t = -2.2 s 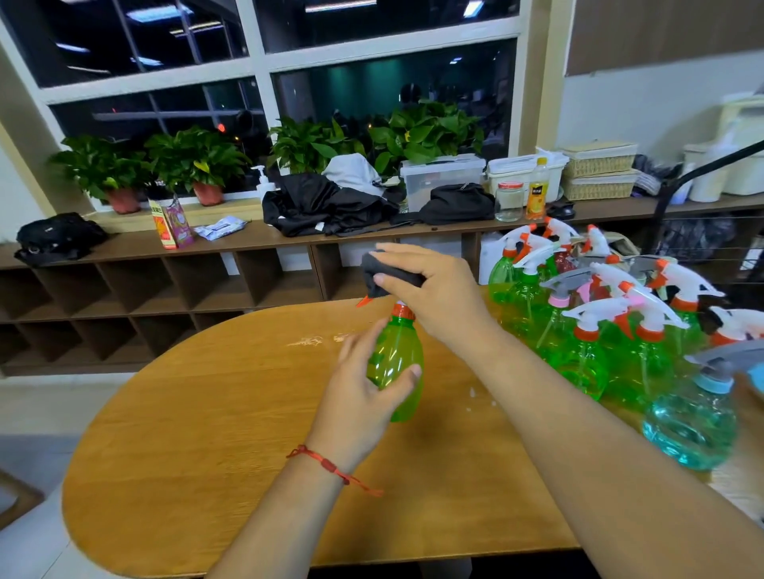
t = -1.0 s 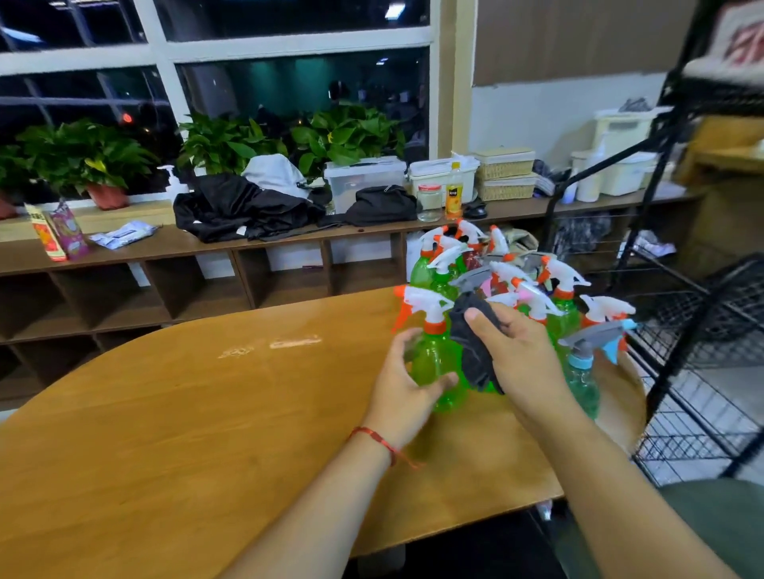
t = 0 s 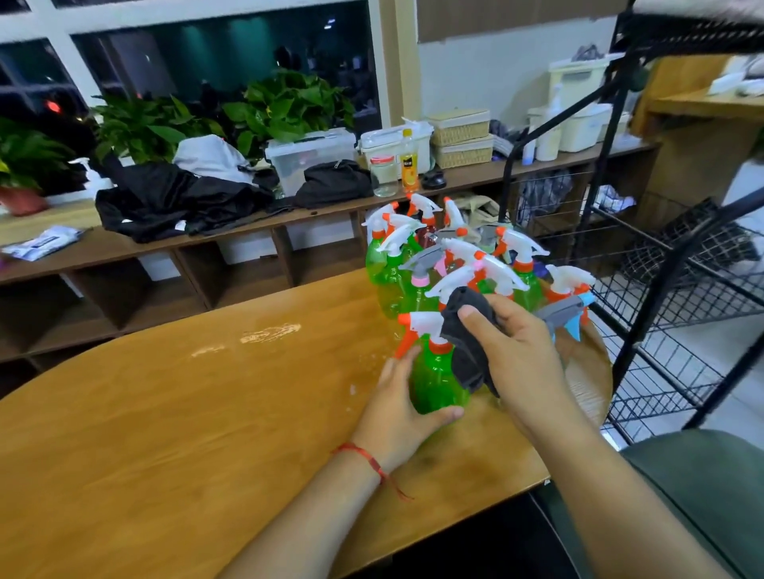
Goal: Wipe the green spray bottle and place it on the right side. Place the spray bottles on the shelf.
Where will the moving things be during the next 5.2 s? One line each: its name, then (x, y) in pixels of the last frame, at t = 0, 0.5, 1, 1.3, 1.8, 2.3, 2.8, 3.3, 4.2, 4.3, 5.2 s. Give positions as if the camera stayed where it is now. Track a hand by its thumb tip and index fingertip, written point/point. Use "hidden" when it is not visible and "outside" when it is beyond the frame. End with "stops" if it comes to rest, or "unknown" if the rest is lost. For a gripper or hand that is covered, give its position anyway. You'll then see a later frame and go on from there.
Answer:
dark gray cloth: (467, 339) (369, 332) (203, 384) (174, 424) (174, 424) (174, 424) (174, 424) hidden hidden hidden hidden
green spray bottle with white and orange head: (525, 284) (525, 284) (525, 284) (525, 284) (525, 284) (525, 284) (525, 284) (525, 284) (525, 284) (525, 284) (538, 161)
left hand: (463, 410)/(427, 342) (331, 335)/(321, 291) (149, 403)/(183, 375) (243, 375)/(266, 353) (383, 356)/(416, 335) (446, 326)/(474, 312) (523, 291)/(545, 284) (498, 263)/(520, 254) (428, 233)/(445, 225) (424, 224)/(439, 219) (503, 209)/(481, 217)
right hand: (466, 305)/(455, 302) (342, 308)/(321, 324) (220, 386)/(196, 377) (277, 349)/(263, 341) (441, 324)/(430, 308) (540, 315)/(529, 295) (586, 254)/(578, 230) (612, 273)/(592, 257) (575, 262)/(552, 255) (544, 227)/(530, 224) (581, 121)/(581, 124)

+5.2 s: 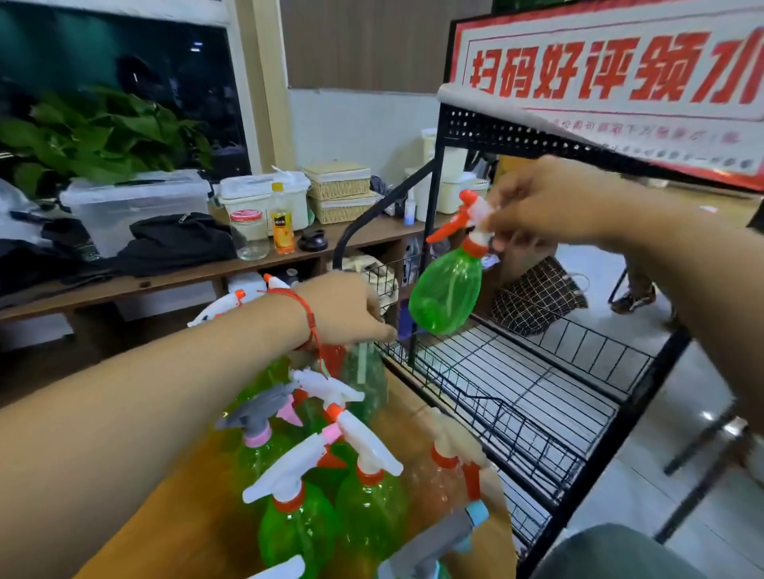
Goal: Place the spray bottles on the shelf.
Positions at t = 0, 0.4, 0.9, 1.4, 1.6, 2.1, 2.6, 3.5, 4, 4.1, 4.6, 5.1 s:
green spray bottle with white and orange head: (446, 286) (447, 268) (428, 278) (423, 266) stops
pale blue spray bottle with gray head: hidden (412, 272) (404, 282) (380, 287) stops
green spray bottle with white and orange head: hidden hidden hidden (253, 314) (253, 314) (224, 341) (334, 280) (423, 304) (426, 313) stops
red spray bottle: (331, 358) (331, 358) (331, 358) (331, 358) (331, 358) (336, 349) (445, 268) (457, 291) stops
pale green spray bottle with gray head: (364, 376) (364, 376) (364, 376) (364, 376) (364, 376) (364, 376) (364, 376) (364, 376) (364, 376) (366, 367) (373, 325) (379, 286)
clear pinkish spray bottle: (439, 484) (439, 484) (439, 484) (439, 484) (439, 484) (439, 484) (439, 484) (439, 484) (439, 484) (439, 484) (443, 498) (456, 322)
left hand: (400, 326)/(371, 332) (383, 234)/(402, 241) (403, 248)/(416, 252) (294, 254)/(312, 257) (238, 299)/(256, 295) (240, 314)/(244, 319) (335, 200)/(342, 204) (425, 257)/(416, 253) (348, 305)/(344, 304) (334, 342)/(335, 341) (329, 341)/(323, 356) (341, 221)/(359, 227)
right hand: (488, 228)/(489, 233) (452, 233)/(449, 224) (438, 247)/(434, 231) (379, 272)/(378, 282) (316, 302)/(335, 311) (348, 297)/(343, 284) (478, 208)/(463, 204) (475, 252)/(461, 237) (408, 309)/(402, 302) (406, 357)/(406, 353) (460, 440)/(430, 399) (500, 238)/(491, 234)

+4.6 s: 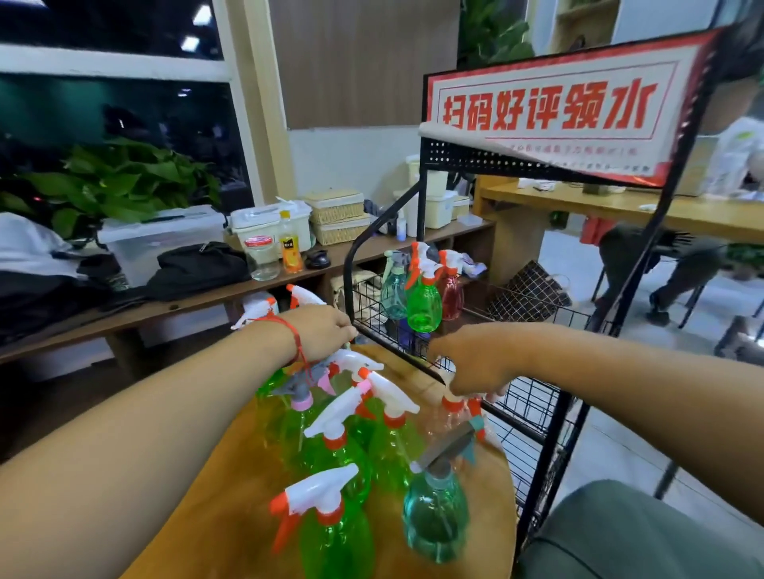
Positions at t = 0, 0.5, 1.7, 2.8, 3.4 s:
pale green spray bottle with gray head: (363, 309) (388, 279) (379, 303) (390, 312) (390, 312)
clear pinkish spray bottle: (451, 424) (447, 302) (474, 300) hidden (479, 293)
green spray bottle with white and orange head: (355, 388) (355, 388) (355, 388) (382, 348) (460, 312)
green spray bottle with white and orange head: (394, 448) (394, 448) (394, 448) (462, 356) (520, 310)
left hand: (353, 324)/(348, 339) (356, 232)/(370, 235) (365, 263)/(377, 264) (374, 298)/(371, 299) (466, 268)/(461, 273)
right hand: (460, 384)/(435, 361) (476, 236)/(469, 233) (472, 249)/(480, 242) (469, 288)/(469, 292) (524, 259)/(504, 253)

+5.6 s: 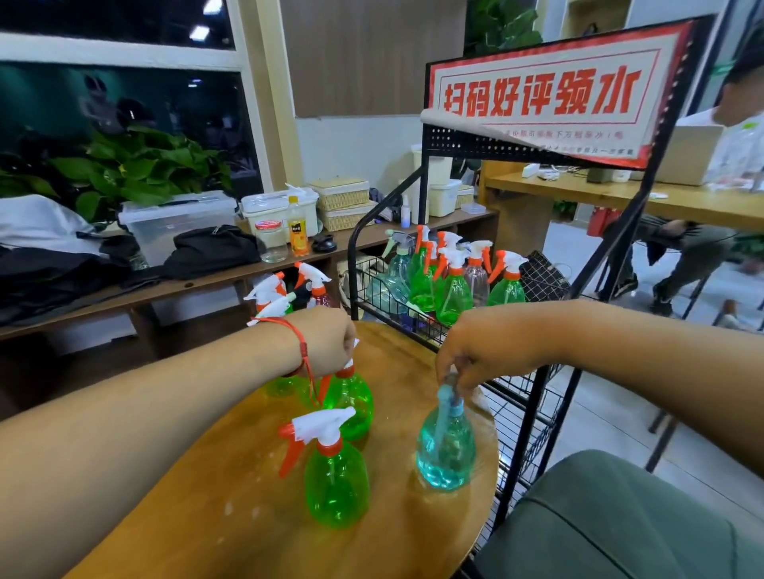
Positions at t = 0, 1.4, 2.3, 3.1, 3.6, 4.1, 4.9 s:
green spray bottle with pink nozzle tip: (347, 402) (518, 310) hidden (511, 294) stops
turquoise spray bottle with gray head: (446, 444) (557, 307) hidden (545, 289) stops
green spray bottle with gray and pink head: (307, 384) (307, 384) (307, 384) (360, 306) (516, 291) (538, 336) hidden
green spray bottle with white and green head: (282, 376) (282, 376) (272, 356) (312, 331) (457, 271) (477, 307) hidden
left hand: (341, 347)/(343, 362) (518, 273)/(532, 272) (282, 292)/(289, 290) (295, 289)/(302, 289) (442, 233)/(455, 228) (473, 274)/(487, 273) (282, 276)/(287, 266)
right hand: (452, 395)/(445, 390) (577, 244)/(549, 248) (353, 300)/(339, 299) (379, 250)/(397, 253) (522, 217)/(533, 235) (521, 285)/(547, 286) (353, 304)/(371, 302)

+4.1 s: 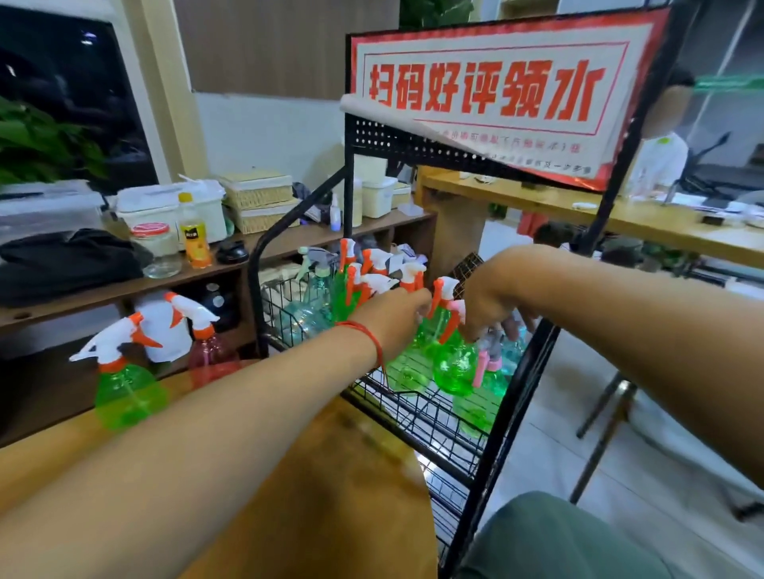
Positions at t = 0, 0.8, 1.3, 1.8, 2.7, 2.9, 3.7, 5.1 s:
green spray bottle with white and orange head: outside outside outside outside (433, 348) (424, 386) (417, 392) (417, 392)
green spray bottle with gray and pink head: (483, 396) hidden hidden hidden (476, 410) stops
green spray bottle with white and green head: (409, 362) hidden hidden (414, 319) stops
green spray bottle with white and orange head: (128, 394) (128, 394) (98, 410) (137, 409) (366, 331) (367, 343) (371, 346) (368, 327)
left hand: (405, 314)/(423, 312) (114, 337)/(128, 318) (100, 353)/(81, 327) (111, 359)/(112, 372) (340, 273)/(348, 265) (364, 287)/(369, 280) (292, 289)/(304, 286) (336, 350)/(339, 340)
right hand: (464, 335)/(494, 333) (222, 389)/(248, 388) (129, 543)/outside (161, 556)/(155, 545) (431, 299)/(428, 292) (439, 333)/(416, 320) (375, 323)/(366, 304) (376, 282)/(355, 267)

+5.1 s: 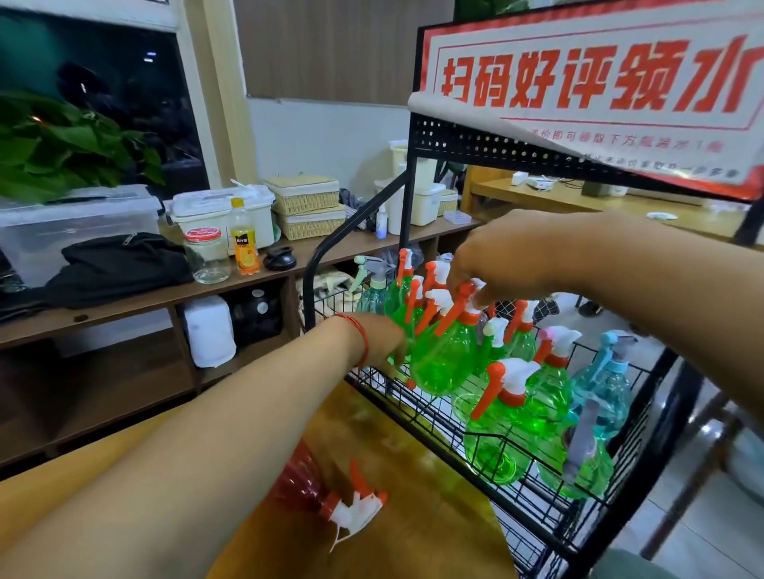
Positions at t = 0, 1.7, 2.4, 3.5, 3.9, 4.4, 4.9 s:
green spray bottle with white and orange head: (445, 355) (439, 380) (439, 380) (439, 380) (439, 380) (439, 380) (450, 373)
red spray bottle: (304, 484) (301, 525) (333, 559) (386, 353) (418, 362) stops
left hand: (397, 374)/(399, 362) (319, 508)/(342, 464) (376, 396)/(402, 354) (403, 338)/(375, 297) (386, 337)/(384, 309) (502, 352)/(497, 331) (542, 311)/(521, 300)
right hand: (463, 305)/(435, 285) (579, 333)/(486, 325) (393, 369)/(392, 356) (438, 243)/(414, 250) (535, 262)/(515, 275) (612, 351)/(579, 340) (588, 325)/(556, 308)

